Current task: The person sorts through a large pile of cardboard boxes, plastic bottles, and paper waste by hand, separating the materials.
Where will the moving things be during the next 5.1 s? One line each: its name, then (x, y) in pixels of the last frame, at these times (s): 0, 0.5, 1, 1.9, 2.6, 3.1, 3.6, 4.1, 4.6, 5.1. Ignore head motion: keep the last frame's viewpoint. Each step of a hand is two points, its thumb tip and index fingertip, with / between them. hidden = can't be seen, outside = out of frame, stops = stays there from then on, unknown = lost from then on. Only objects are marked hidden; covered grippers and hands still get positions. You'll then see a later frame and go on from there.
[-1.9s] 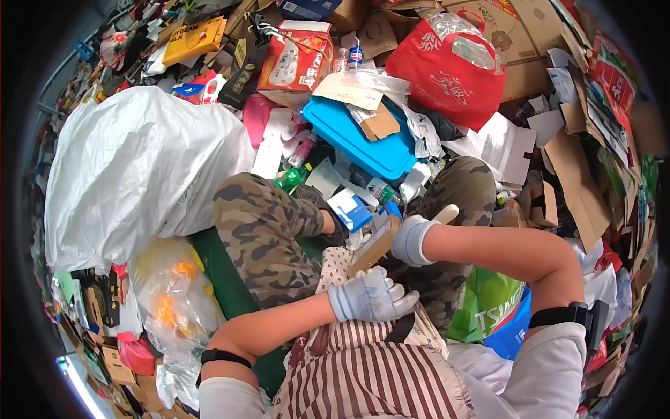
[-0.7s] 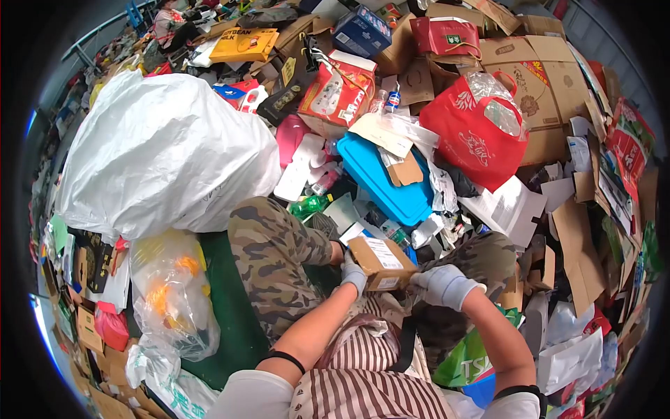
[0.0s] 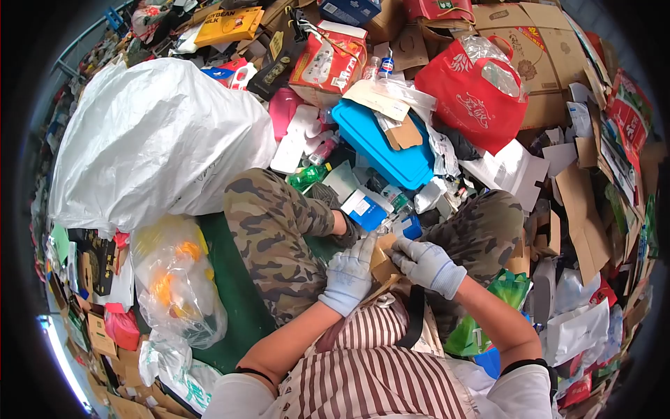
small brown cardboard box with white label: (383, 262) (389, 271) (391, 277) (381, 236) (251, 187) hidden hidden hidden hidden hidden
plain brown taped cardboard box: (545, 233) (545, 233) (545, 233) (545, 233) (545, 233) (545, 233) (545, 233) (545, 233) (549, 227) (424, 166)
knife with cream handle: hidden hidden hidden (402, 290) (280, 294) (447, 262) (520, 237) (521, 236) (522, 227) (525, 205)
left hand: (365, 266)/(370, 232) (367, 273)/(382, 243) (373, 268)/(388, 257) (358, 224)/(339, 180) (245, 209)/(243, 191) (93, 353)/(91, 342) (249, 138)/(253, 118) (384, 131)/(379, 133) (391, 152)/(386, 154) (398, 108)/(418, 124)
right hand: (393, 256)/(396, 253) (400, 268)/(405, 266) (407, 284)/(406, 274) (393, 293)/(404, 257) (275, 301)/(252, 269) (405, 106)/(393, 101) (550, 197)/(540, 195) (518, 245)/(520, 250) (560, 233)/(561, 233) (484, 211)/(481, 199)

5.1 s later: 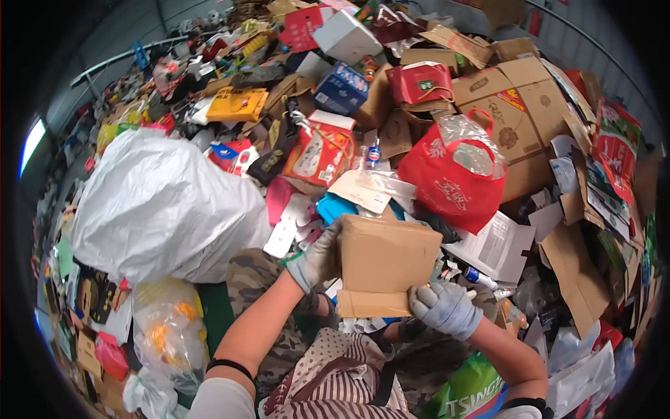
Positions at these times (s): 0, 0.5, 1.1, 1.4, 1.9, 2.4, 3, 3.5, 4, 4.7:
plain brown taped cardboard box: (385, 262) (344, 343) (355, 333) (355, 343) (358, 346) (362, 346) (355, 339) (357, 316) (365, 326) (365, 336)
knife with cream handle: (468, 296) (360, 401) (387, 374) hidden hidden hidden hidden hidden hidden hidden
left hand: (340, 224)/(368, 231) (310, 315)/(323, 305) (324, 344)/(342, 292) (325, 350)/(349, 301) (328, 346)/(357, 302) (327, 347)/(356, 303) (317, 334)/(336, 303) (335, 337)/(309, 301) (329, 347)/(323, 310) (337, 358)/(346, 321)
right hand: (426, 305)/(421, 295) (342, 374)/(334, 375) (375, 325)/(370, 323) (355, 328)/(354, 321) (357, 327)/(355, 321) (385, 370)/(390, 367) (363, 354)/(365, 350) (336, 358)/(340, 350) (344, 363)/(345, 361) (365, 352)/(363, 347)

